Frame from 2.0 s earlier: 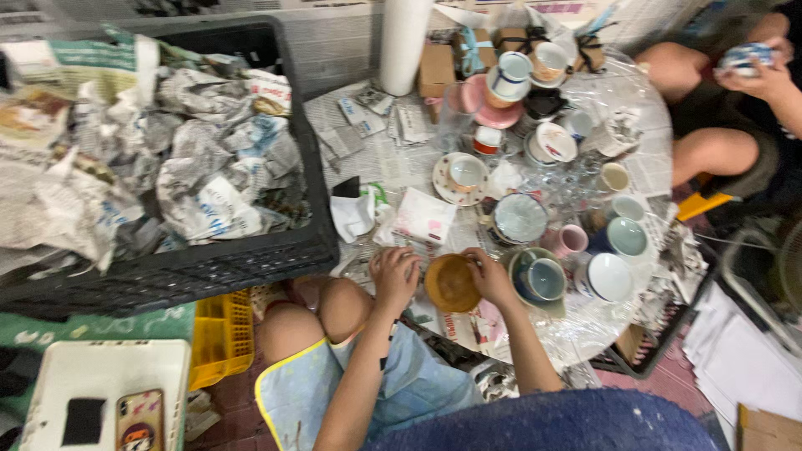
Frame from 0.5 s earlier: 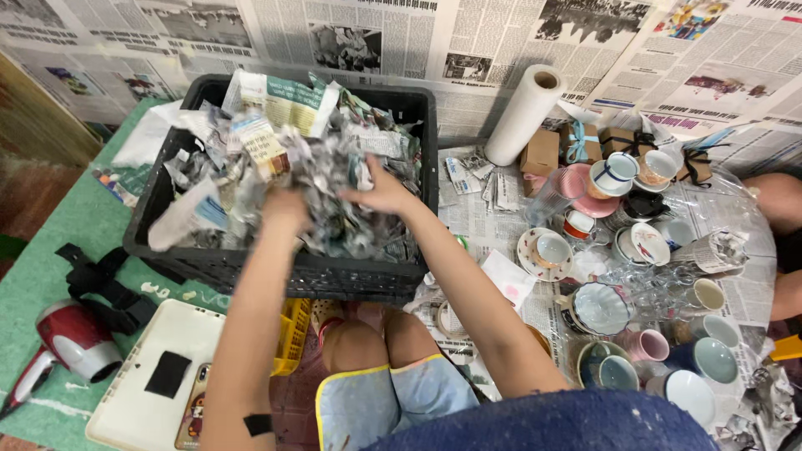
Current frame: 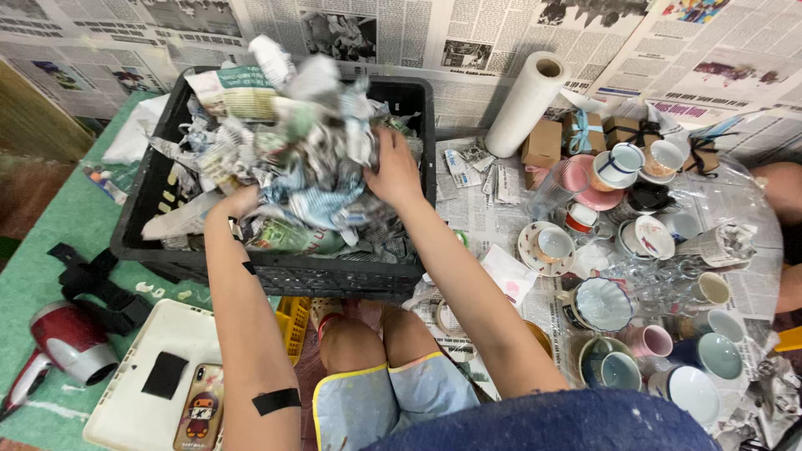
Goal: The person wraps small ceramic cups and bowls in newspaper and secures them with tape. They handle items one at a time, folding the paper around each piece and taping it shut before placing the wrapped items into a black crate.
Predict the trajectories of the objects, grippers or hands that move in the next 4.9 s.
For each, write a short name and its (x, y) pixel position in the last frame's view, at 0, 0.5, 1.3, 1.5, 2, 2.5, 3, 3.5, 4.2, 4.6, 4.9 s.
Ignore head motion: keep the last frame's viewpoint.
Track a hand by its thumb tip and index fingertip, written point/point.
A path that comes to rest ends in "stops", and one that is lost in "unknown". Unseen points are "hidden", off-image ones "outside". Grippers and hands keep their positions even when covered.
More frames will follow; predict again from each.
brown ceramic bowl: (540, 337) (540, 337) (540, 337) (540, 337) (540, 337) (540, 337) (540, 337) (540, 337) (540, 337) (540, 337) (531, 351)
newspaper sheet with green picture: (291, 236) (286, 233) (460, 217) (431, 236) (444, 288) (387, 257) (432, 248) (488, 385) (501, 440) (510, 442) (516, 425)
newspaper sheet with blue headline: (287, 214) (287, 214) (287, 214) (287, 214) (290, 198) (336, 201) (419, 193) (479, 376) (486, 378) (476, 360) (465, 352)
pile of crumpled newspaper: (286, 144) (283, 140) (294, 150) (294, 150) (292, 155) (287, 145) (292, 160) (388, 203) stops
left hand: (270, 199)/(262, 192) (272, 189)/(262, 196) (237, 177)/(205, 156) (261, 244)/(259, 229) (275, 194)/(274, 181) (314, 158)/(327, 155) (304, 214)/(283, 185) (468, 364)/(466, 336) (468, 385)/(443, 338) (437, 364)/(429, 357) (429, 361)/(425, 353)
right hand: (369, 171)/(376, 130) (313, 239)/(305, 219) (489, 221)/(518, 188) (463, 248)/(489, 210) (480, 305)/(490, 274) (355, 230)/(361, 203) (495, 170)/(490, 166) (518, 352)/(526, 328) (505, 389)/(514, 380) (523, 381)/(527, 369) (545, 370)/(566, 372)

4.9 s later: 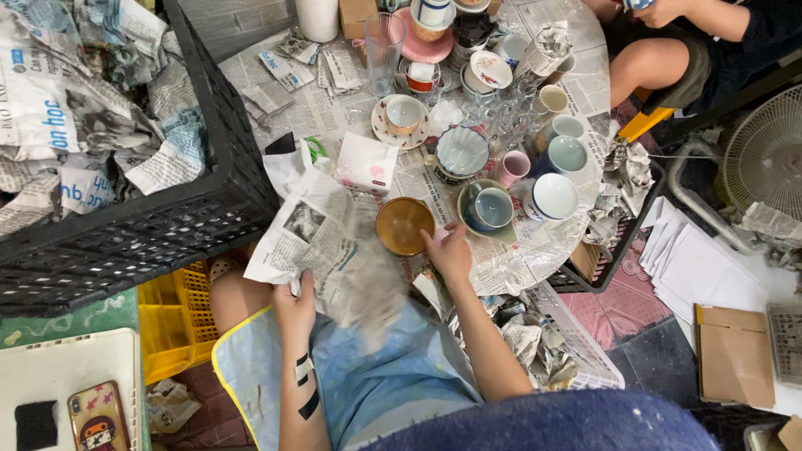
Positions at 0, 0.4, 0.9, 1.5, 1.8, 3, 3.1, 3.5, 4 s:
brown ceramic bowl: (405, 225) (424, 218) (424, 205) (395, 230) (394, 238) (403, 221) stops
newspaper sheet with green picture: (432, 294) (444, 294) (448, 301) hidden hidden (456, 295) (461, 299) (432, 270) (376, 264)
newspaper sheet with blue headline: (323, 251) (335, 245) (409, 260) (383, 250) (387, 262) (379, 220) (381, 218) (432, 177) (432, 177)
left hand: (306, 275)/(301, 270) (327, 273)/(316, 261) (385, 245)/(381, 234) (369, 240)/(376, 238) (370, 237)/(373, 224) (404, 250)/(403, 233) (408, 250)/(406, 234) (420, 274)/(422, 270) (352, 262)/(344, 257)
right hand: (426, 236)/(445, 231) (445, 234)/(447, 225) (436, 226)/(430, 233) (425, 243)/(411, 212) (422, 259)/(408, 228) (445, 235)/(452, 236) (458, 234)/(455, 236) (462, 217)/(471, 211) (425, 249)/(427, 236)

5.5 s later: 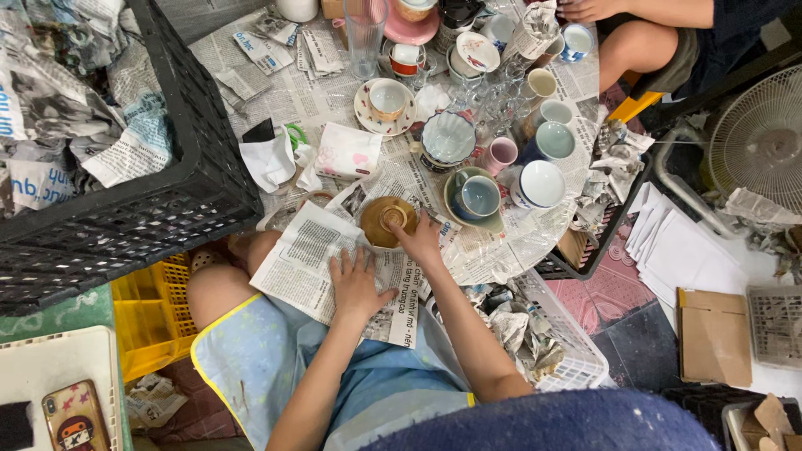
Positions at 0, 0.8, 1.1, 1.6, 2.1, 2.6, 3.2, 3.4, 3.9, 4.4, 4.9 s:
brown ceramic bowl: (387, 220) (419, 206) (407, 221) (401, 224) (399, 233) (400, 233) hidden hidden hidden hidden hidden
newspaper sheet with green picture: (336, 271) (348, 249) (353, 228) (354, 239) (348, 239) (354, 244) (384, 223) (387, 224) (385, 225) (388, 226) (386, 232)
left hand: (396, 292)/(368, 254) (392, 298)/(397, 246) (396, 279)/(399, 235) (386, 256)/(384, 236) (377, 239)/(373, 224) (308, 236)/(274, 230) (417, 256)/(408, 234) (426, 260)/(408, 229) (423, 257)/(409, 230) (406, 253)/(410, 232) (397, 247)/(399, 226)
right hand: (390, 225)/(424, 210) (443, 209)/(429, 198) (421, 218)/(420, 206) (419, 215)/(417, 216) (406, 227)/(423, 211) (410, 230)/(422, 213) (417, 240)/(418, 213) (416, 237)/(419, 214) (461, 245)/(489, 233) (429, 245)/(432, 242) (405, 239)/(414, 229)

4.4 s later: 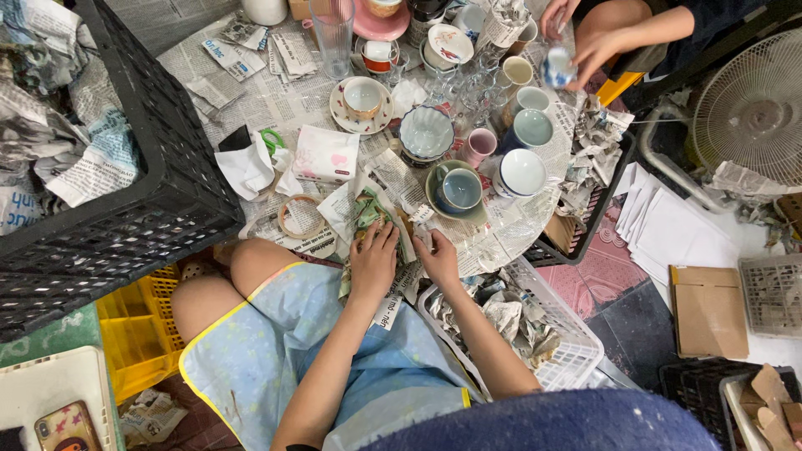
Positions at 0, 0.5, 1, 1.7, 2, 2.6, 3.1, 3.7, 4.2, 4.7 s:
newspaper sheet with green picture: (373, 225) (372, 231) (365, 247) (364, 257) (367, 264) (371, 265) (372, 268) (375, 273) (376, 272) (368, 267)
left hand: (393, 251)/(396, 230) (383, 246)/(384, 224) (336, 224)/(307, 200) (356, 236)/(351, 231) (360, 239)/(358, 233) (368, 245)/(363, 225) (375, 247)/(370, 224) (377, 249)/(372, 228) (369, 243)/(365, 231) (327, 226)/(312, 207)
right hand: (416, 241)/(420, 239) (391, 238)/(399, 227) (398, 242)/(388, 229) (372, 250)/(373, 218) (375, 250)/(383, 213) (379, 246)/(373, 224) (381, 254)/(388, 214) (368, 214)/(360, 203) (375, 212)/(365, 201) (373, 220)/(364, 210)

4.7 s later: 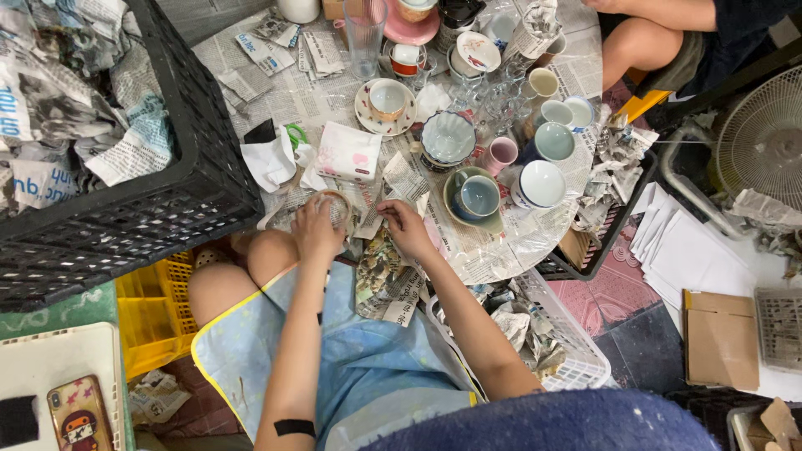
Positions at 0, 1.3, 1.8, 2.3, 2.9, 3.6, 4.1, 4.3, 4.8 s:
newspaper sheet with green picture: (386, 266) (376, 251) (376, 251) (376, 251) (376, 251) (375, 266) (371, 261) (370, 252) (377, 252)
roll of tape: (330, 210) (327, 269) (330, 289) (341, 289) (284, 191) (290, 192) stops
small strip of tape: hidden hidden (378, 273) (373, 291) (441, 228) (405, 202) (386, 193) (414, 185) (390, 196)
left hand: (345, 223)/(331, 202) (342, 290)/(337, 284) (356, 296)/(355, 288) (365, 300)/(365, 296) (314, 201)/(302, 169) (354, 261)/(345, 239) (345, 254)/(338, 252) (343, 249)/(335, 249) (354, 248)/(344, 248)
right hand: (390, 220)/(381, 209) (376, 298)/(369, 291) (380, 283)/(395, 249) (376, 298)/(375, 289) (435, 241)/(448, 220) (377, 255)/(399, 205) (383, 263)/(396, 194) (390, 254)/(421, 185) (385, 262)/(397, 198)

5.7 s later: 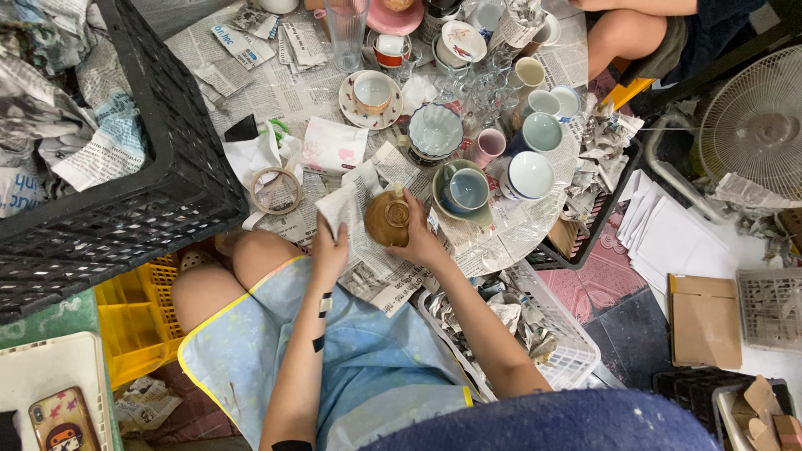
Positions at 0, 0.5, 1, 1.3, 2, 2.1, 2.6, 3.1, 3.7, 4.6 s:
newspaper sheet with green picture: (373, 248) (394, 244) (396, 235) (399, 234) (408, 232) (408, 231) (406, 231) (405, 232) (405, 232) (412, 233)
small strip of tape: (399, 192) (442, 229) (431, 209) (412, 215) (411, 192) (412, 194) (410, 200) (409, 200) (404, 204) (403, 209)
left hand: (344, 225)/(327, 205) (353, 226)/(360, 213) (385, 235)/(381, 202) (385, 237)/(389, 211) (399, 217)/(388, 214) (400, 219)/(390, 211) (393, 228)/(389, 215) (385, 240)/(405, 217) (396, 244)/(400, 220) (401, 223)/(388, 224)
right hand: (387, 251)/(407, 190) (426, 259)/(455, 224) (413, 231)/(437, 208) (389, 283)/(426, 222) (421, 227)/(423, 193) (421, 226)/(422, 193) (414, 208)/(413, 197) (421, 205)/(414, 193) (413, 211)/(405, 196) (414, 212)/(400, 200)

